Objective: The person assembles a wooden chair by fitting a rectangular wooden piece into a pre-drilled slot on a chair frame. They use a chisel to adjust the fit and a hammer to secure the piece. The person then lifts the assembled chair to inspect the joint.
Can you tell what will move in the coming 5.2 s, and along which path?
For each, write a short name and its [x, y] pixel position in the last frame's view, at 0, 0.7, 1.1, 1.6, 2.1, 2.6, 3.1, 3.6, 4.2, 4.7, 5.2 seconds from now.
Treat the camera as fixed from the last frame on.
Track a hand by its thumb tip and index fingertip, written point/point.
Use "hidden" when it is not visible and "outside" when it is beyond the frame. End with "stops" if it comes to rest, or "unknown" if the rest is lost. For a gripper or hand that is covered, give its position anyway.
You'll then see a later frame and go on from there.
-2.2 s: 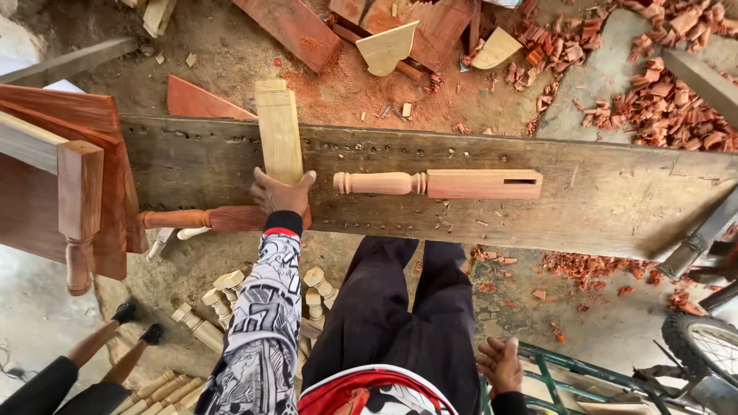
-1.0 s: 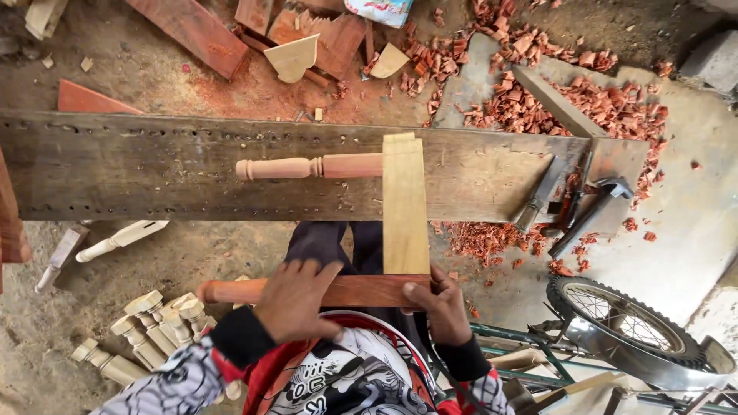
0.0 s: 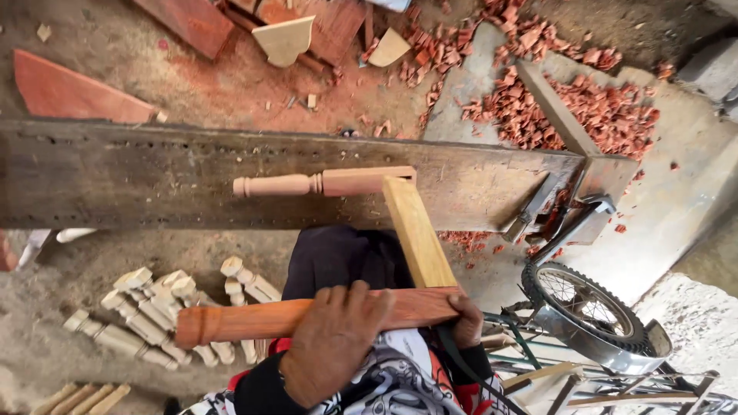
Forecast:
reddish turned chair leg with attached pale wooden rail: [415, 290] [490, 306] [440, 237] [438, 223] [447, 256] [409, 300] [404, 290] [398, 288] [395, 284] [411, 243] [408, 251]
left hand: [371, 338]/[380, 293] outside/[525, 401] [366, 352]/[373, 349] [383, 352]/[381, 347] [364, 401]/[366, 386] [258, 324]/[264, 306] [249, 322]/[254, 304] [244, 326]/[251, 308] [345, 368]/[326, 367] [409, 278]/[408, 247] [405, 292]/[407, 256]
right hand: [456, 299]/[444, 286] [499, 290]/[470, 251] [458, 206]/[467, 179] [449, 187]/[467, 148] [449, 183]/[459, 159] [455, 307]/[439, 271] [449, 297]/[436, 257] [447, 293]/[438, 254] [435, 270]/[427, 247] [439, 270]/[432, 247] [438, 280]/[433, 258]

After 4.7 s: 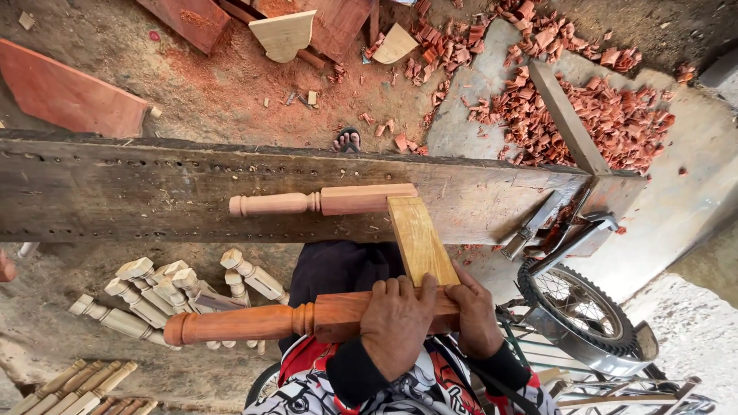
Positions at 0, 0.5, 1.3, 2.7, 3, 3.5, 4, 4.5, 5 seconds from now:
reddish turned chair leg with attached pale wooden rail: [424, 265] [420, 270] [424, 267] [432, 261] [414, 263] [421, 245] [415, 246] [410, 245] [411, 261]
left hand: [421, 309]/[422, 276] [416, 320]/[420, 281] [419, 314]/[422, 268] [429, 322]/[431, 260] [390, 344]/[397, 270] [405, 332]/[408, 257] [408, 300]/[407, 261] [407, 295]/[407, 260] [370, 206]/[372, 144]
right hand: [451, 293]/[445, 264] [449, 302]/[446, 274] [450, 294]/[447, 267] [449, 289]/[452, 260] [427, 316]/[435, 262] [427, 277]/[444, 247] [422, 284]/[431, 251] [423, 288]/[437, 251] [416, 277]/[425, 249]

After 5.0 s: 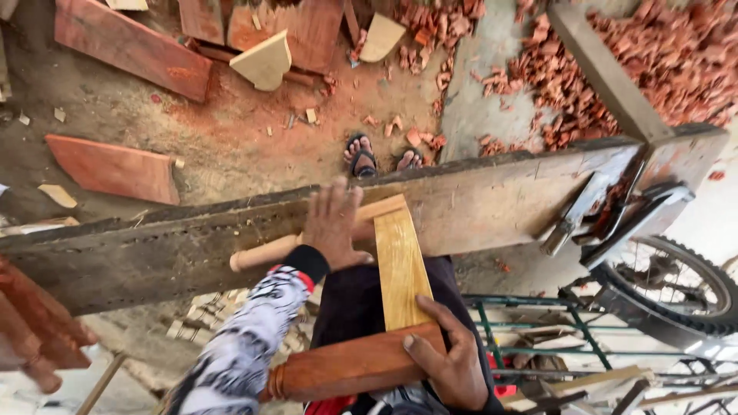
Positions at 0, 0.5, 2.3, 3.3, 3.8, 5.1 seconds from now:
reddish turned chair leg with attached pale wooden rail: [404, 317] [457, 310] [434, 370] [419, 282] [360, 311] [364, 302]
wide steel chisel: [577, 212] [577, 212] [577, 212] [577, 212] [591, 194] [451, 286]
left hand: [364, 250]/[352, 187] [388, 237]/[374, 181] [470, 399]/[469, 322] [437, 313]/[407, 272] [408, 292]/[387, 271] [405, 280]/[391, 263]
right hand: [408, 338]/[422, 298] [495, 334]/[491, 300] outside [427, 264]/[423, 262] [560, 216]/[601, 210] [468, 301]/[469, 290]

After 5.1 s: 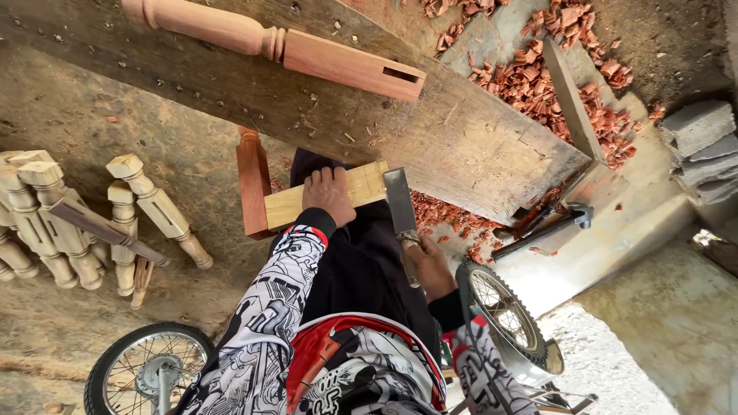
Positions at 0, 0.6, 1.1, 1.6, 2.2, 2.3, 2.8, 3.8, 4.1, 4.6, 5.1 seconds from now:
wide steel chisel: [404, 219] [400, 216] [401, 215] [401, 210] [399, 203] [399, 219] [398, 213] [401, 220] [403, 226] [400, 222] [404, 210]
right hand: [408, 245]/[407, 238] [407, 244]/[413, 229] [406, 241]/[413, 227] [407, 240]/[412, 226] [404, 235]/[411, 220] [405, 238]/[412, 223] [407, 243]/[415, 230] [408, 244]/[414, 229] [410, 246]/[416, 231] [411, 250]/[418, 233] [410, 245]/[411, 232]

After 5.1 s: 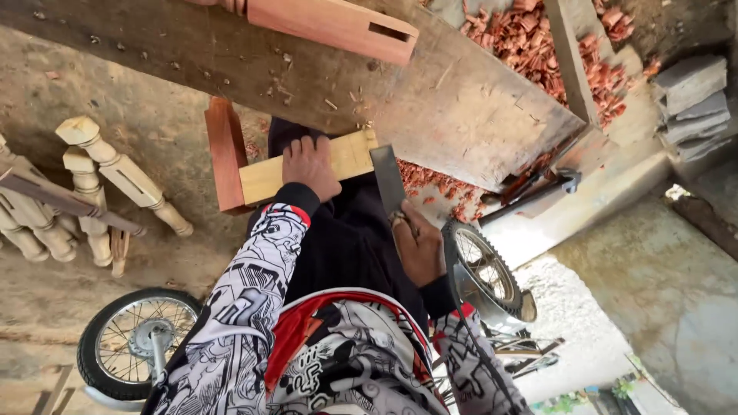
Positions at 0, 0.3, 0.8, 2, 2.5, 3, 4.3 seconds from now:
reddish turned chair leg with attached pale wooden rail: [262, 181] [261, 185] [261, 186] [264, 190] [314, 170] [317, 156] [266, 204]
wide steel chisel: [391, 191] [386, 190] [386, 184] [387, 187] [430, 198] [409, 204] [392, 200]
left hand: [326, 176]/[321, 156] [326, 177]/[321, 156] [326, 179]/[321, 158] [328, 178]/[324, 149] [318, 192]/[306, 165] [313, 189]/[310, 166] [333, 192]/[318, 163]
right hand: [398, 227]/[399, 212] [398, 227]/[401, 212] [394, 222]/[398, 207] [395, 208]/[394, 199] [421, 238]/[431, 213] [404, 252]/[421, 216] [402, 238]/[409, 212]

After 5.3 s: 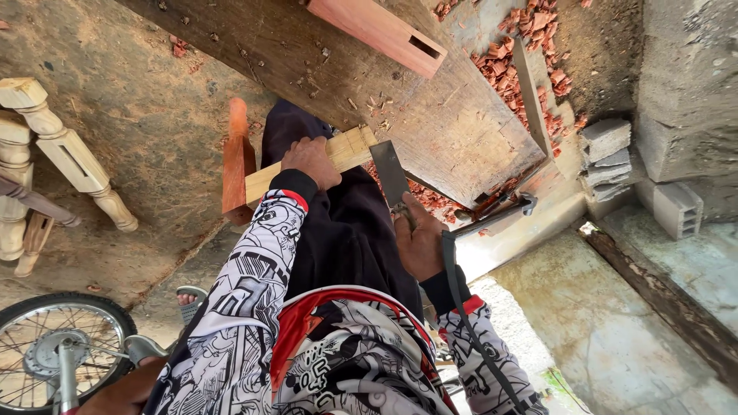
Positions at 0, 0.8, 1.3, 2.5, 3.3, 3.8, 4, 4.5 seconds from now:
reddish turned chair leg with attached pale wooden rail: [263, 183] [274, 185] [275, 182] [273, 179] [274, 180] stops
wide steel chisel: [393, 186] [401, 184] [404, 185] [398, 175] [403, 171] [405, 172] [401, 172] [403, 157]
left hand: [333, 177]/[322, 150] [335, 177]/[328, 154] [337, 176]/[331, 150] [336, 165]/[328, 141] [337, 167]/[328, 144] [340, 170]/[329, 141] [338, 166]/[329, 141] [342, 170]/[336, 144]
right hand: [400, 217]/[409, 194] [407, 211]/[413, 191] [410, 217]/[414, 198] [407, 208]/[414, 183] [414, 201]/[420, 183] [415, 197]/[418, 179] [411, 198]/[415, 180] [414, 186]/[419, 168]

